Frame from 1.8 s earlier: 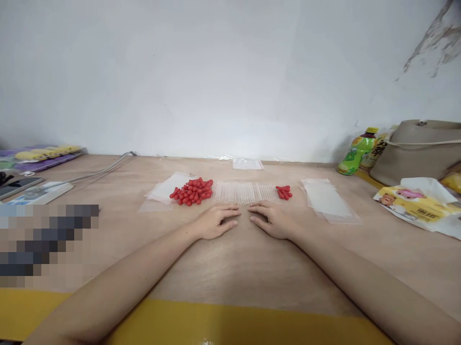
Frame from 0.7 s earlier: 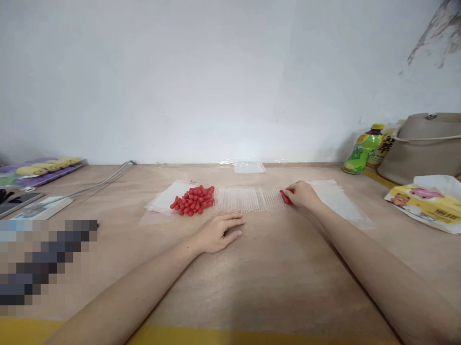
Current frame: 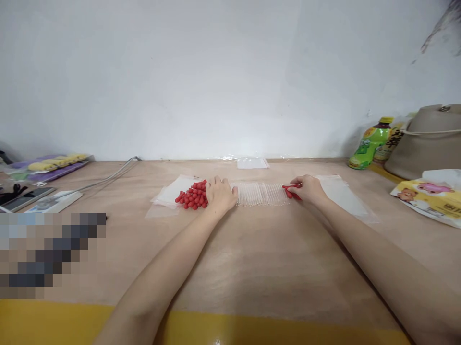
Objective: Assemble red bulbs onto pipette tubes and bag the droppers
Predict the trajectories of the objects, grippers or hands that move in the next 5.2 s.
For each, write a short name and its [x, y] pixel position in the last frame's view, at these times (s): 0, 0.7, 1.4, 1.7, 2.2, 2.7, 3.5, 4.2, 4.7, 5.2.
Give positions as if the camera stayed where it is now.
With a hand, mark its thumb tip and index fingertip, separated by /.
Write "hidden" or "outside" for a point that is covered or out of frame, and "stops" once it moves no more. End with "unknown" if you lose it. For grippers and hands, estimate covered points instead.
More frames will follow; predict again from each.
red rubber bulb: hidden [282, 178] [259, 205] [258, 207] [258, 209] [258, 213] [262, 214] [262, 211] [262, 210] [264, 203]
clear pipette tube: hidden hidden [245, 205] [245, 206] [247, 209] [247, 212] [248, 214] [249, 212] [248, 211] [249, 208]
left hand: [235, 186]/[227, 186] [230, 189]/[227, 190] [233, 208]/[244, 206] [236, 210]/[245, 207] [238, 213]/[249, 210] [240, 213]/[250, 211] [243, 217]/[247, 215] [245, 214]/[250, 212] [245, 214]/[249, 213] [245, 213]/[248, 208]
right hand: [291, 188]/[291, 188] [282, 180]/[279, 176] [260, 210]/[253, 206] [260, 210]/[250, 206] [259, 212]/[252, 211] [258, 216]/[251, 213] [259, 217]/[254, 215] [256, 215]/[253, 214] [257, 215]/[254, 212] [256, 209]/[256, 202]

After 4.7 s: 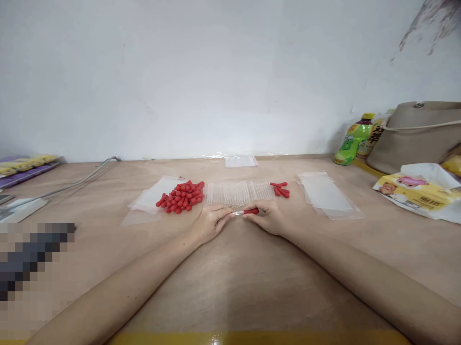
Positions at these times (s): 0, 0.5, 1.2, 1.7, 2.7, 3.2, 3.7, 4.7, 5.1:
red rubber bulb: [251, 211] [252, 203] [291, 176] [291, 178] [291, 184] stops
clear pipette tube: [236, 213] [236, 209] [298, 190] [298, 192] [297, 197] stops
red rubber bulb: hidden hidden hidden [277, 185] [258, 201] [259, 198] [250, 208] [250, 212] [249, 214]
clear pipette tube: hidden hidden hidden hidden hidden [237, 197] [237, 207] [239, 211] [239, 214]
left hand: [234, 216]/[238, 214] [233, 214]/[237, 209] [232, 215]/[235, 210] [232, 215]/[234, 213] [225, 193]/[219, 191] [229, 199]/[230, 200] [229, 210]/[236, 208] [226, 215]/[240, 212] [227, 215]/[240, 212]
right hand: [246, 216]/[243, 213] [245, 209]/[244, 202] [289, 180]/[289, 176] [273, 184]/[274, 185] [259, 202]/[258, 202] [260, 200]/[256, 198] [252, 209]/[244, 208] [252, 214]/[246, 215] [250, 218]/[247, 218]

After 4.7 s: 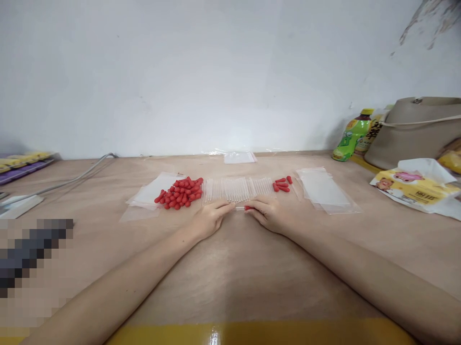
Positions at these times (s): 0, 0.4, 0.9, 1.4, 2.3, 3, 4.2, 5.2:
red rubber bulb: [249, 207] [248, 210] [252, 205] [251, 208] [251, 205] [251, 202] [282, 178] [284, 178]
clear pipette tube: [238, 207] [238, 210] [237, 207] [237, 208] [237, 207] [236, 205] [291, 189] [292, 190]
red rubber bulb: [281, 180] [281, 180] [281, 180] [281, 180] [281, 180] [281, 180] hidden [249, 206]
left hand: [225, 210]/[239, 207] [226, 211]/[239, 208] [230, 210]/[234, 208] [233, 211]/[237, 210] [232, 209]/[235, 210] [232, 208]/[237, 209] [234, 211]/[234, 217] [231, 185]/[221, 184]
right hand: [250, 209]/[245, 210] [249, 213]/[246, 213] [250, 208]/[247, 208] [249, 210]/[245, 212] [253, 209]/[248, 207] [246, 207]/[245, 203] [282, 178]/[279, 178] [251, 208]/[244, 202]

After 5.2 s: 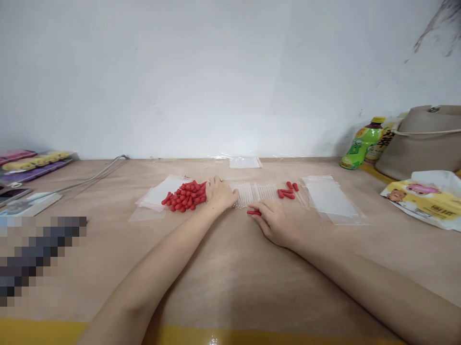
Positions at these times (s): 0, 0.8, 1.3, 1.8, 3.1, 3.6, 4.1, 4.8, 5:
red rubber bulb: [254, 212] [255, 208] [257, 210] [256, 213] [256, 211] [256, 216] [255, 217] [281, 176] [300, 169]
clear pipette tube: hidden [236, 181] [243, 209] [243, 213] [242, 212] [242, 217] [241, 219] [269, 195] [301, 188]
left hand: [237, 189]/[227, 189] [232, 186]/[228, 188] [234, 214]/[239, 210] [234, 216]/[242, 212] [235, 215]/[240, 210] [235, 218]/[239, 218] [238, 220]/[241, 219] [239, 220]/[241, 208] [239, 220]/[242, 213]
right hand: [256, 214]/[249, 208] [258, 212]/[250, 206] [258, 210]/[255, 213] [255, 216]/[249, 214] [258, 213]/[254, 211] [258, 217]/[253, 217] [255, 219]/[251, 219] [277, 177]/[279, 165] [297, 174]/[294, 170]

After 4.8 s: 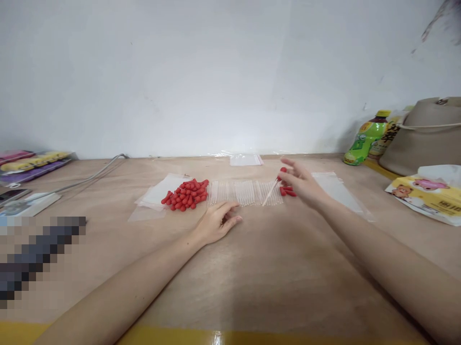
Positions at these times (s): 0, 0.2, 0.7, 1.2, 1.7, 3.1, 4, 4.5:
red rubber bulb: [282, 172] [302, 165] [294, 177] stops
clear pipette tube: [271, 193] [303, 184] [304, 187] [304, 189] stops
red rubber bulb: [288, 188] [288, 188] [288, 188] [274, 197] [259, 208] [259, 210] [256, 216] [255, 214]
left hand: [240, 218]/[242, 205] [240, 218]/[243, 211] [240, 218]/[242, 215] [240, 218]/[243, 215] [228, 190]/[222, 189] [236, 214]/[244, 208] [235, 217]/[246, 213] [237, 217]/[246, 213]
right hand: [279, 174]/[280, 161] [299, 171]/[296, 166] [291, 180]/[293, 174] [287, 187]/[290, 191] [260, 210]/[261, 212] [259, 213]/[258, 212] [259, 215]/[251, 216] [257, 216]/[250, 214]

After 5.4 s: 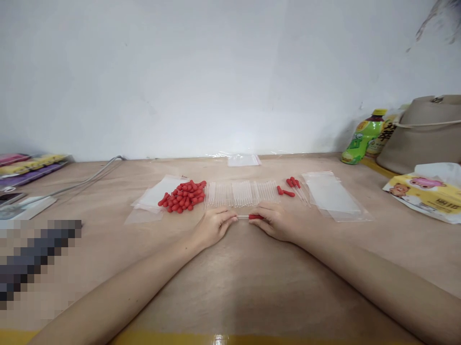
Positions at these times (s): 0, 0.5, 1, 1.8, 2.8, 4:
red rubber bulb: [255, 217] [254, 216] [255, 213] [297, 162] hidden [293, 180]
clear pipette tube: [241, 217] [240, 217] [240, 215] [299, 184] hidden [301, 194]
red rubber bulb: [289, 194] [289, 194] [289, 194] [289, 194] [289, 193] [258, 205]
left hand: [236, 218]/[240, 219] [237, 219]/[239, 221] [237, 216]/[240, 220] [238, 218]/[242, 209] [238, 218]/[241, 219] [236, 185]/[232, 189]
right hand: [254, 220]/[251, 219] [252, 220]/[248, 218] [254, 216]/[251, 212] [292, 160]/[292, 159] [287, 189]/[290, 195] [258, 208]/[254, 207]

